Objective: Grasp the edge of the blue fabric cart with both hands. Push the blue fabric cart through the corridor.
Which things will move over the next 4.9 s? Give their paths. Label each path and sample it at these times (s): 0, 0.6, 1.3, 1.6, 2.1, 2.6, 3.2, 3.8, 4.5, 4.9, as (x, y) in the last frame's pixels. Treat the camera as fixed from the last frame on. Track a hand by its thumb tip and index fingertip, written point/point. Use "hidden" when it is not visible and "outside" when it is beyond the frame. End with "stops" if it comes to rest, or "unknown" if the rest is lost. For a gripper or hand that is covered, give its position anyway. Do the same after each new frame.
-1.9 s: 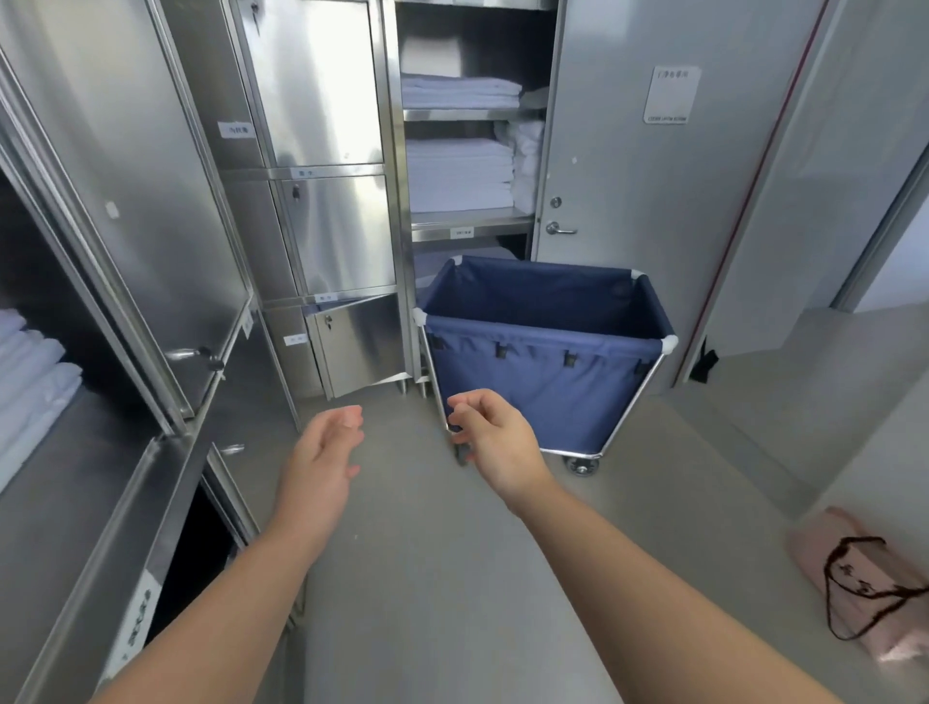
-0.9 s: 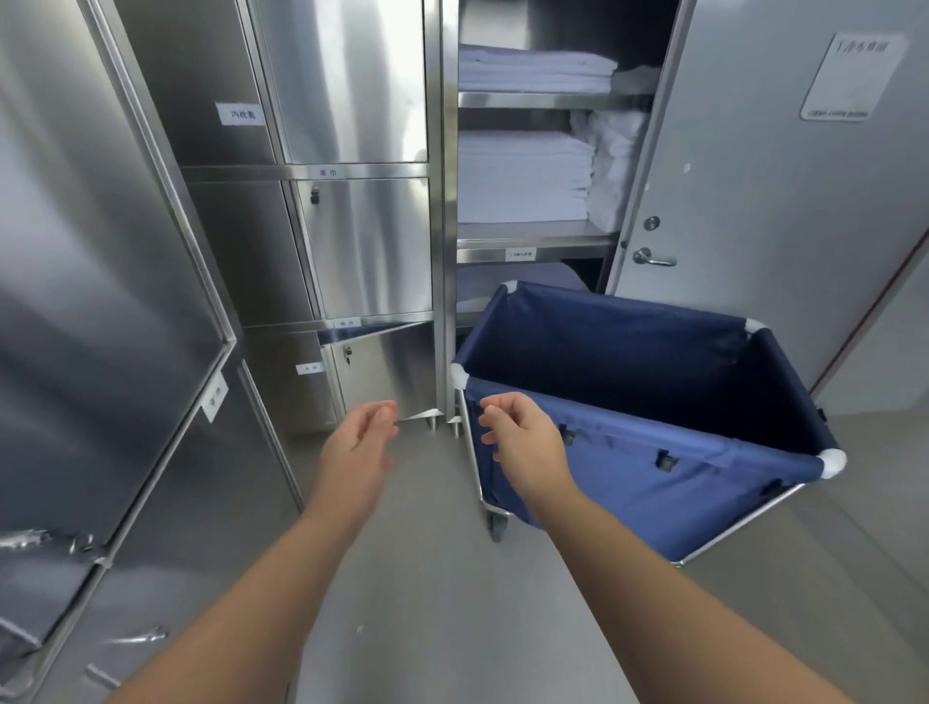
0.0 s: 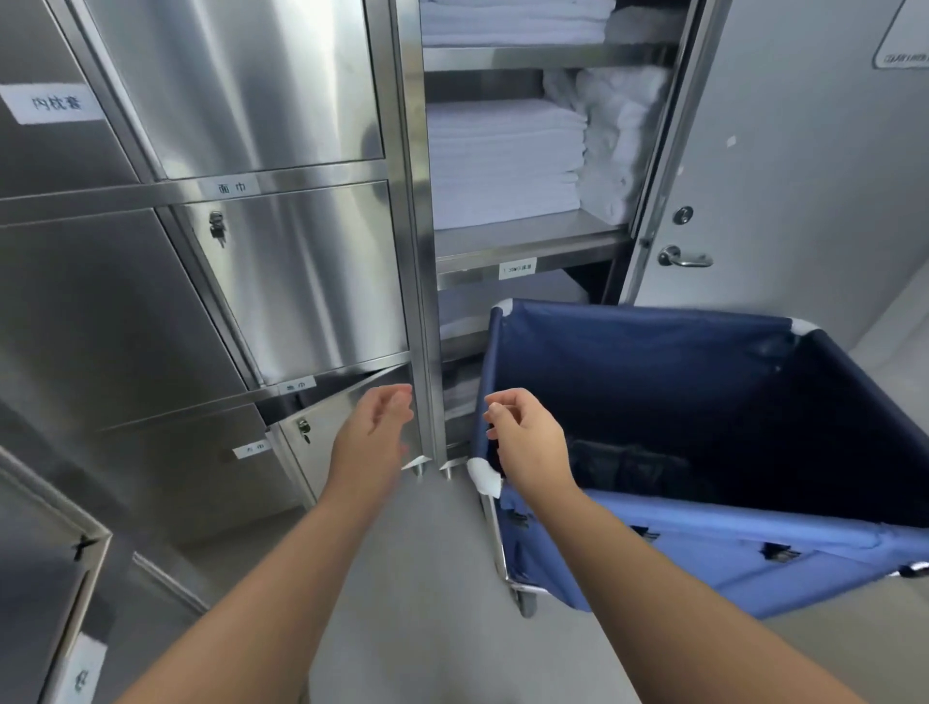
left hand: (401, 394)/(417, 389) (449, 300)/(457, 301) (492, 280)/(502, 281) (510, 288)/(518, 287) (521, 314)/(532, 314) (501, 357)/(516, 352) (489, 364)/(510, 358) (489, 375)/(502, 371) (502, 395)/(517, 388) (519, 400)/(532, 396)
right hand: (498, 409)/(484, 405) (504, 351)/(495, 348) (504, 344)/(503, 340) (518, 350)/(518, 347) (516, 365)/(521, 363) (486, 388)/(515, 397) (475, 411)/(509, 421) (488, 435)/(504, 446) (521, 476)/(546, 473) (536, 459)/(567, 463)

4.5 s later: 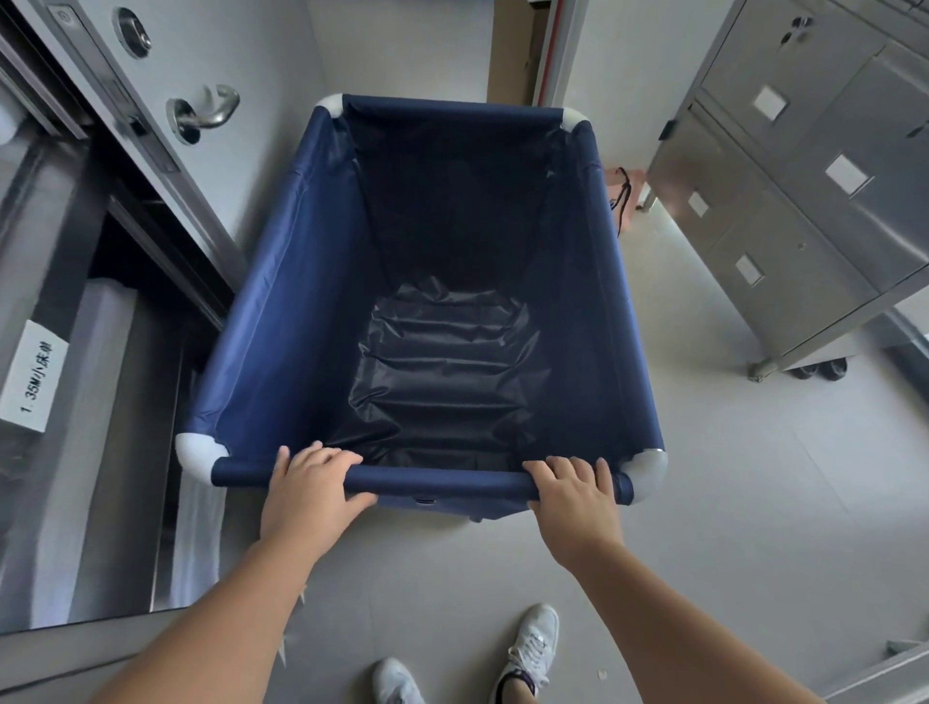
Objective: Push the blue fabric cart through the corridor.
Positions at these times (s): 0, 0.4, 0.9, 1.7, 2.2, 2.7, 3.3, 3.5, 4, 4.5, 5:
left hand: (374, 490)/(360, 460) (397, 464)/(386, 440) (429, 427)/(419, 412) (415, 349)/(406, 338) (424, 311)/(415, 300) (437, 260)/(427, 251) (418, 203)/(412, 198) (415, 193)/(408, 186) (423, 151)/(416, 150) (426, 121)/(420, 120) (420, 90)/(413, 88)
right hand: (535, 491)/(530, 453) (516, 463)/(521, 422) (536, 418)/(543, 399) (513, 343)/(525, 333) (515, 302)/(525, 295) (520, 252)/(530, 249) (496, 200)/(505, 197) (492, 184)/(500, 182) (493, 149)/(502, 149) (492, 120)/(500, 120) (480, 88)/(484, 81)

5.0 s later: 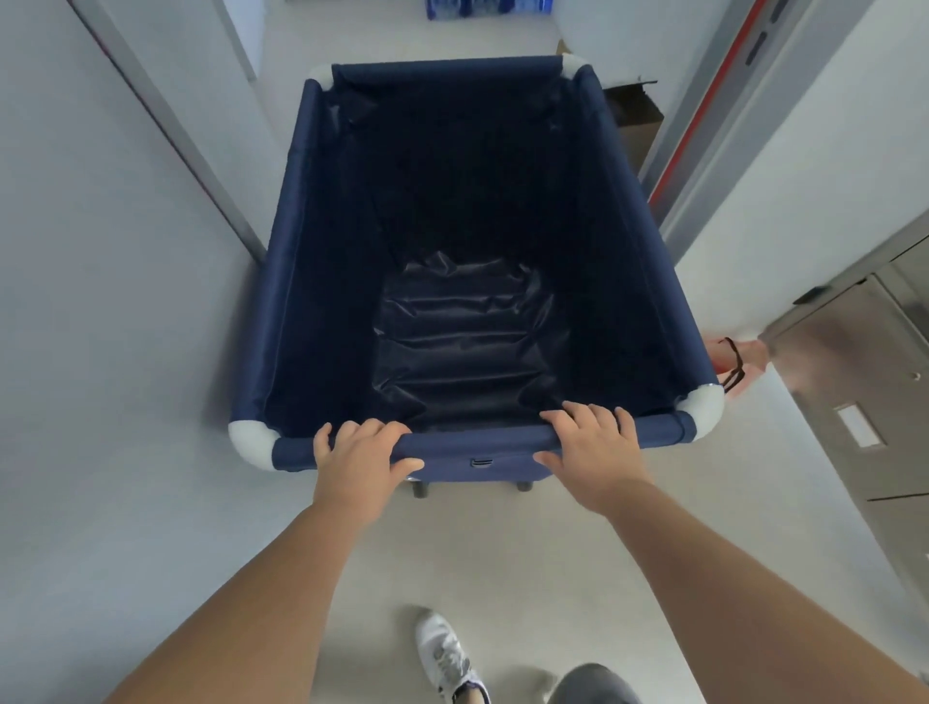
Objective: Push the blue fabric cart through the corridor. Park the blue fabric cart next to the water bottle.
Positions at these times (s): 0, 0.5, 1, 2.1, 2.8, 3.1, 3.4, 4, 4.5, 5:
left hand: (415, 453)/(404, 437) (427, 349)/(417, 340) (430, 274)/(422, 267) (413, 130)/(407, 129) (397, 70)/(393, 69) (389, 48)/(386, 49) (387, 30)/(383, 31) (378, 7)/(376, 8) outside outside
right hand: (535, 448)/(544, 410) (532, 340)/(539, 317) (527, 273)/(533, 248) (480, 118)/(497, 123) (456, 60)/(476, 68) (447, 41)/(466, 50) (441, 21)/(460, 31) outside/(449, 9) outside outside

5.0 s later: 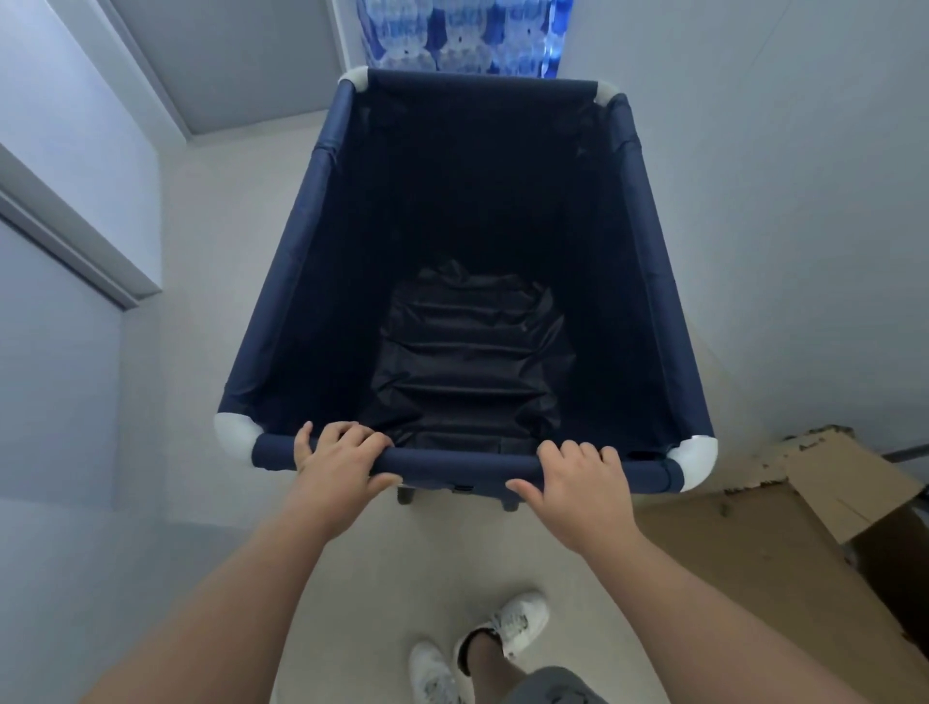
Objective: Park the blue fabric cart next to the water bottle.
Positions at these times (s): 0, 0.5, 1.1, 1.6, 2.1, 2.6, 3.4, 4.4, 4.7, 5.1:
left hand: (398, 467)/(392, 444) (433, 384)/(424, 369) (440, 344)/(433, 332) (446, 322)/(442, 312) (483, 296)/(476, 288) (548, 264)/(542, 244) (579, 215)/(570, 209) (631, 161)/(619, 159) (638, 153)/(626, 153) (660, 147)/(645, 147)
right hand: (513, 475)/(550, 469) (534, 387)/(572, 384) (536, 363)/(571, 371) (540, 345)/(574, 355) (573, 318)/(604, 326) (635, 274)/(654, 280) (655, 232)/(679, 228) (707, 166)/(715, 160) (712, 158)/(717, 153) (731, 146)/(736, 140)

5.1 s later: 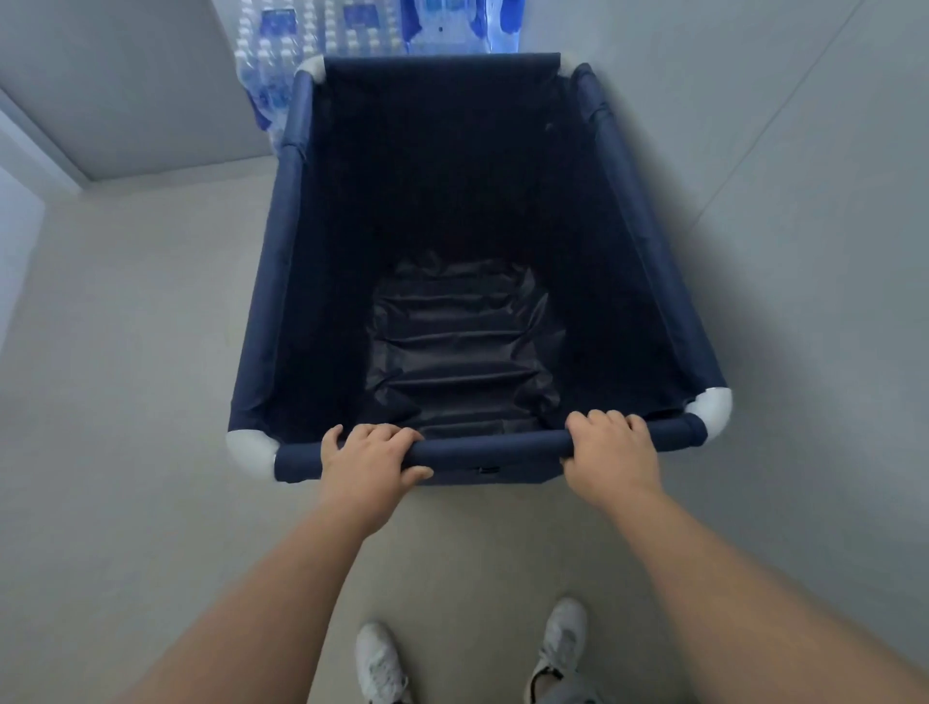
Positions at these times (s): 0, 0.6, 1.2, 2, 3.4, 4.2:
left hand: (428, 459)/(420, 439) (520, 459)/(504, 441) (535, 460)/(516, 442) (555, 457)/(530, 437) (546, 440)/(521, 435) (550, 437)/(524, 431)
right hand: (568, 447)/(576, 441) (640, 429)/(648, 416) (649, 426)/(658, 413) (663, 421)/(666, 406) (665, 403)/(646, 392) (665, 397)/(646, 384)

